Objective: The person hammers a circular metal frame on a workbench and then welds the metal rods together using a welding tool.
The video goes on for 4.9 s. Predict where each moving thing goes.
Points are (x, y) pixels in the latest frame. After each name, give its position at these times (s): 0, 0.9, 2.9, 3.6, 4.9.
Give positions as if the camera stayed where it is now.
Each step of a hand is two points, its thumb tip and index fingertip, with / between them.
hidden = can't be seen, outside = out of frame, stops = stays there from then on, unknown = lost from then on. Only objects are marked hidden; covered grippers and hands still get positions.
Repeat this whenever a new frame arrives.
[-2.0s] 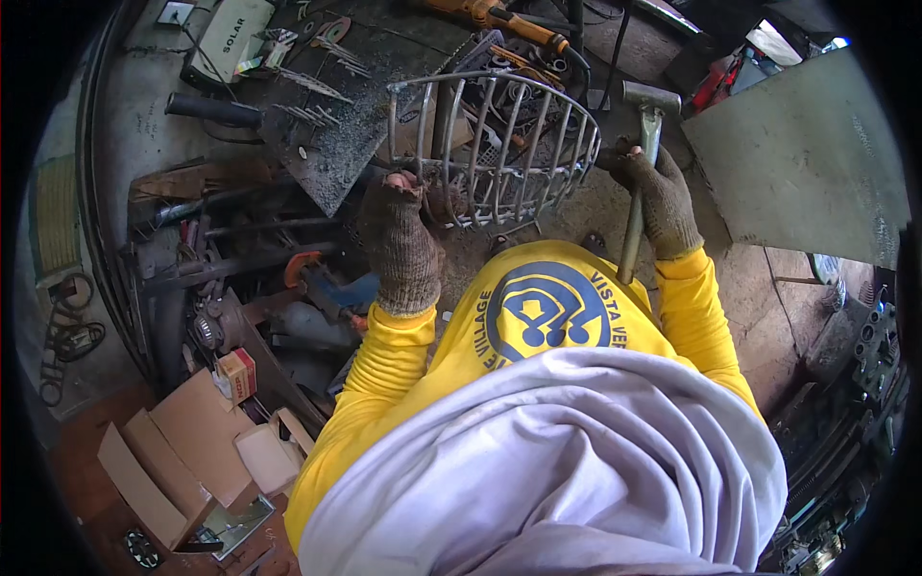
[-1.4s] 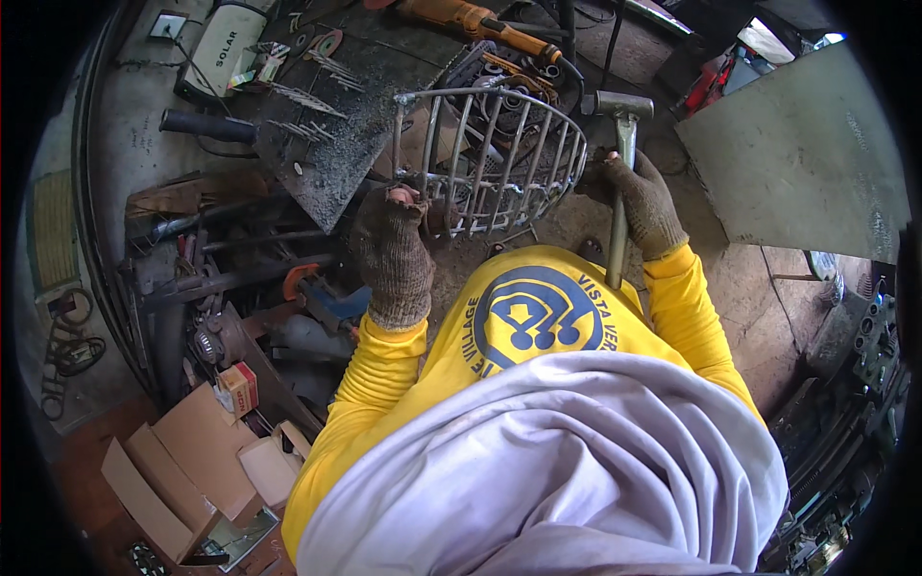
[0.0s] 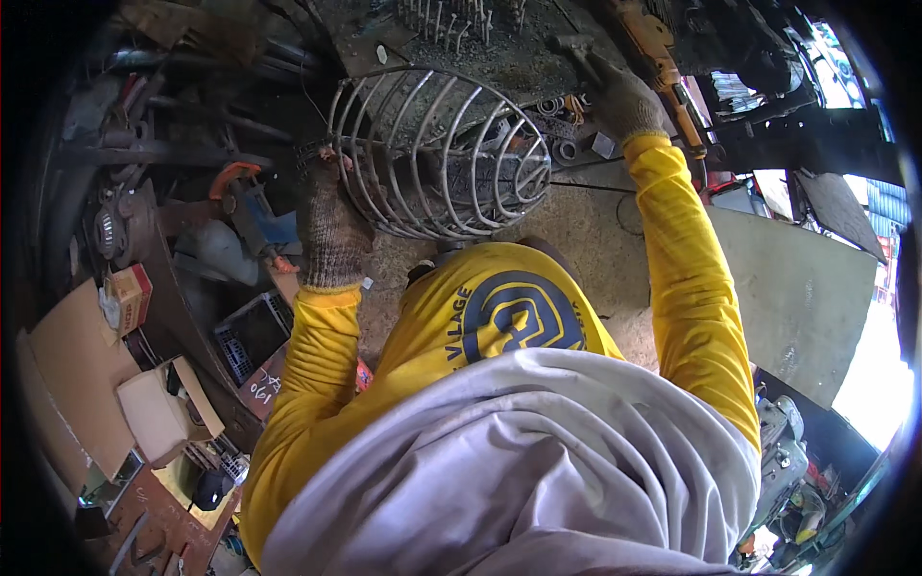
curved metal wire basket frame: (439, 153) (507, 118) (488, 98) (537, 102) (509, 120)
left hand: (325, 163)/(335, 150) (380, 145)/(409, 111) (464, 123)/(448, 76) (425, 93)/(390, 43) (415, 127)/(424, 102)
right hand: (587, 85)/(590, 60) (627, 124)/(588, 132) (667, 82)/(597, 54) (635, 91)/(608, 98) (599, 80)/(602, 71)

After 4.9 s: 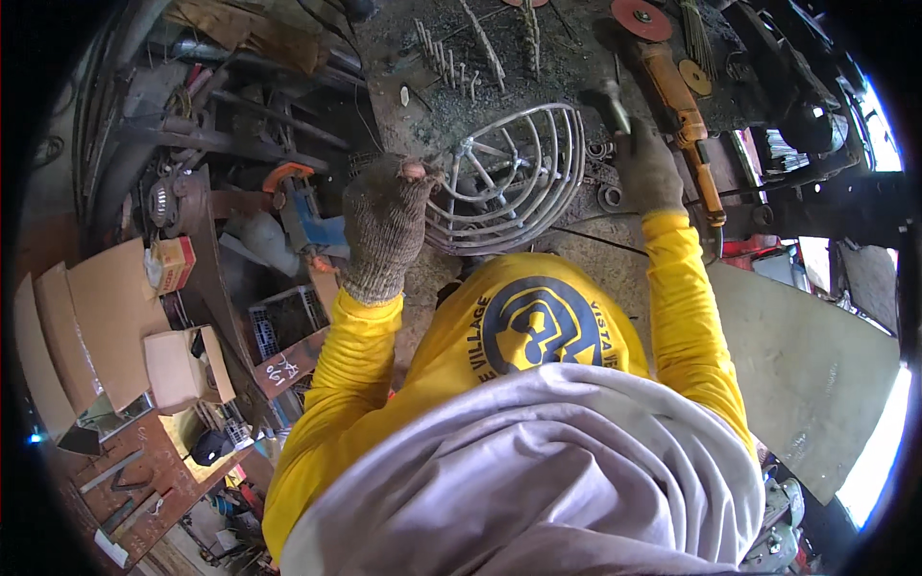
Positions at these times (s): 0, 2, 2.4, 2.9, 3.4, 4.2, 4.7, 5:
curved metal wire basket frame: (504, 179) (524, 229) (491, 247) (414, 291) (413, 311) (529, 321) (562, 298) (562, 311)
metal-handled hammer: (618, 115) (631, 216) (619, 245) (635, 344) (590, 297) (614, 302) (664, 324) (701, 364)
left hand: (415, 178)/(422, 157) (491, 225)/(463, 218) (454, 252)/(428, 235) (377, 291)/(363, 285) (359, 303)/(354, 291) (490, 313)/(464, 292) (515, 307)/(490, 299) (512, 308)/(490, 299)
right hand: (623, 135)/(631, 124) (609, 239)/(626, 206) (572, 298)/(593, 255) (554, 345)/(562, 306) (535, 344)/(562, 296) (593, 348)/(611, 327) (636, 366)/(657, 328) (634, 370)/(653, 334)

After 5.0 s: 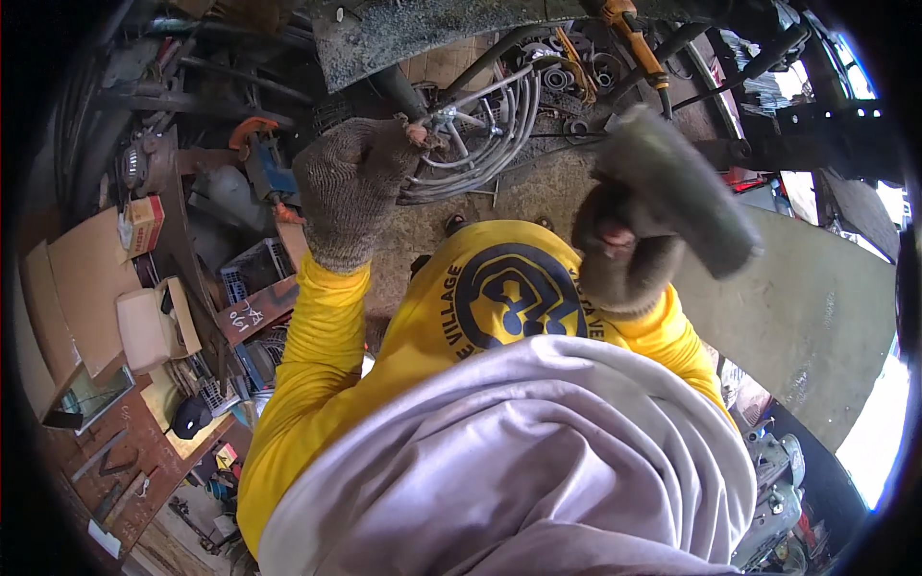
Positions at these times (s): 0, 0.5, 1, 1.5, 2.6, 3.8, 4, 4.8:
curved metal wire basket frame: (473, 137) (449, 132) (458, 141) (472, 153) (501, 169) (504, 171) (501, 171) (490, 169)
metal-handled hammer: (663, 202) (604, 140) (614, 153) (627, 125) (587, 91) (588, 96) (581, 97) (573, 103)
left hand: (411, 129)/(394, 132) (354, 124)/(353, 108) (339, 131)/(336, 92) (364, 137)/(369, 103) (465, 172)/(477, 153) (467, 166)/(452, 135) (459, 154)/(446, 140) (411, 109)/(439, 107)
right hand: (571, 198)/(584, 150) (583, 163)/(583, 151) (593, 163)/(593, 164) (612, 125)/(611, 108) (561, 96)/(565, 80) (567, 93)/(567, 88) (560, 92)/(558, 91) (563, 82)/(549, 85)

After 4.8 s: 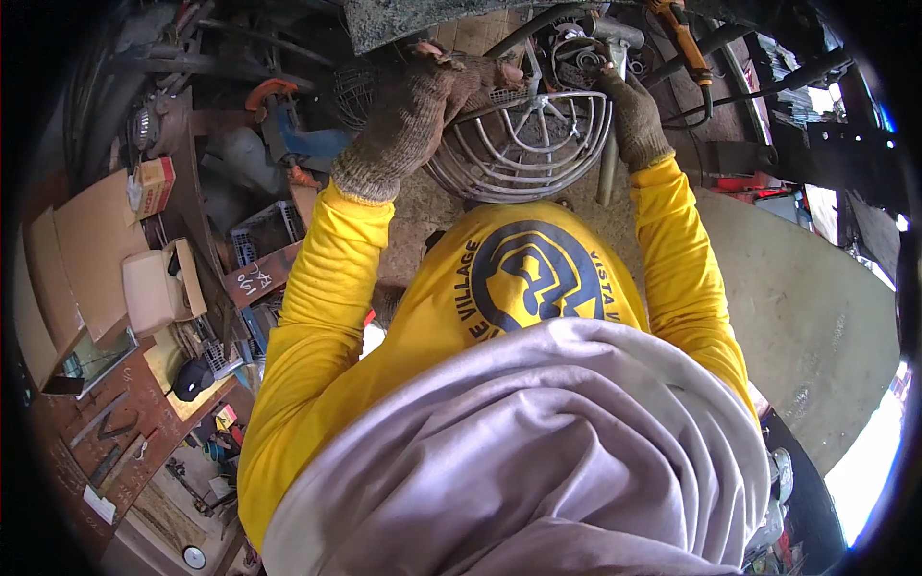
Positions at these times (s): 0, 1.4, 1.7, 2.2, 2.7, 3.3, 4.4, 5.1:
curved metal wire basket frame: (521, 144) (502, 79) (513, 87) (508, 97) (505, 91) (495, 100) (497, 109) (524, 112)
metal-handled hammer: (614, 86) (661, 124) (615, 129) (699, 174) (625, 117) (600, 123) (671, 127) (675, 147)
left hand: (446, 74)/(475, 75) (445, 75)/(429, 81) (461, 74)/(447, 75) (455, 74)/(442, 74) (455, 86)/(428, 84) (454, 84)/(433, 82) (400, 85)/(393, 92) (444, 103)/(423, 106)
right hand: (605, 64)/(589, 65) (612, 164)/(641, 116) (585, 160)/(602, 132) (637, 182)/(668, 123) (596, 146)/(618, 114) (573, 158)/(597, 120) (648, 137)/(643, 130) (650, 166)/(644, 141)

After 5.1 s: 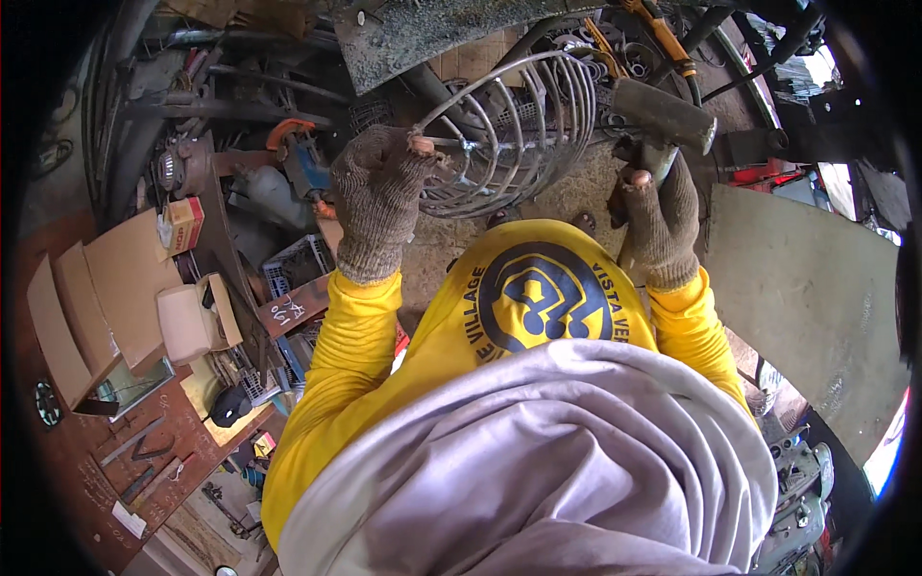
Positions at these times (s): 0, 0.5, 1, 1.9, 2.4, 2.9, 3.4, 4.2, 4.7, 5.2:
curved metal wire basket frame: (504, 135) (489, 136) (494, 120) (511, 131) (522, 140) (513, 136) (527, 120) (489, 124) (487, 128) (480, 123)
metal-handled hammer: (658, 144) (573, 136) (636, 117) (632, 109) (620, 185) (628, 119) (666, 121) (560, 157) (565, 152) (563, 145)
left hand: (428, 139)/(414, 142) (432, 136)/(417, 144) (409, 102)/(418, 88) (426, 85)/(455, 81) (445, 51)/(483, 56) (449, 73)/(479, 69) (430, 137)/(423, 134) (429, 148)/(412, 143) (437, 143)/(420, 146) (416, 130)/(412, 136)
right hand: (634, 168)/(630, 144) (565, 181)/(566, 143) (614, 125)/(611, 123) (623, 95)/(607, 87) (599, 114)/(583, 104) (620, 101)/(608, 95) (639, 135)/(652, 112) (548, 207)/(561, 164) (577, 197)/(575, 152) (566, 204)/(573, 154)

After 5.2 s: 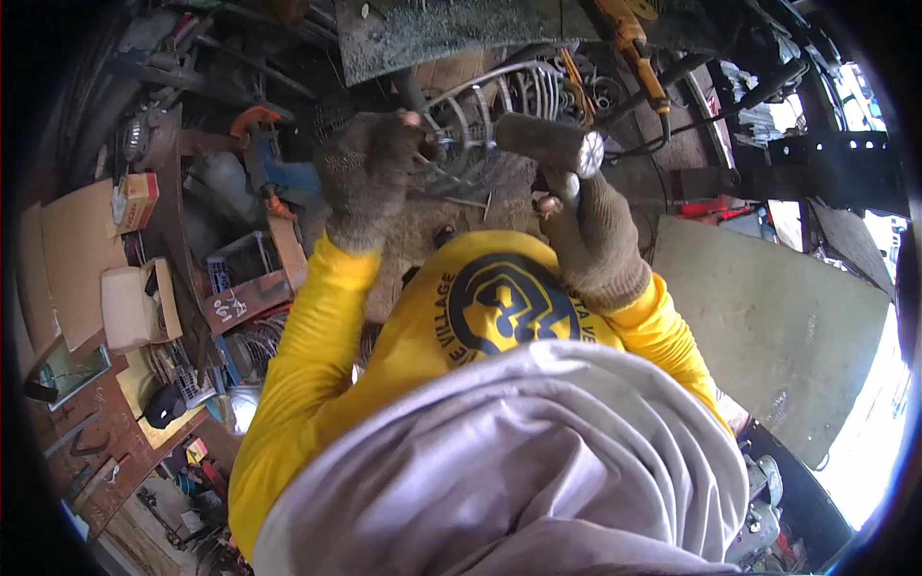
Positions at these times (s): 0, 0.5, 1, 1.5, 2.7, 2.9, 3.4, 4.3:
curved metal wire basket frame: (480, 127) (485, 135) (482, 133) (472, 132) (476, 141) (466, 127) (459, 120) (467, 122)
metal-handled hammer: (556, 158) (593, 154) (549, 148) (533, 152) (698, 181) (557, 146) (564, 129) (706, 177)
left hand: (420, 122)/(410, 129) (410, 123)/(400, 126) (416, 121)/(399, 125) (422, 129)/(410, 136) (407, 130)/(392, 138) (404, 122)/(388, 131) (391, 111)/(379, 129) (387, 105)/(376, 118)
right hand: (552, 212)/(563, 168) (577, 194)/(570, 156) (539, 203)/(550, 165) (526, 207)/(536, 172) (611, 205)/(607, 168) (551, 188)/(558, 164) (551, 172)/(559, 138) (619, 166)/(616, 137)

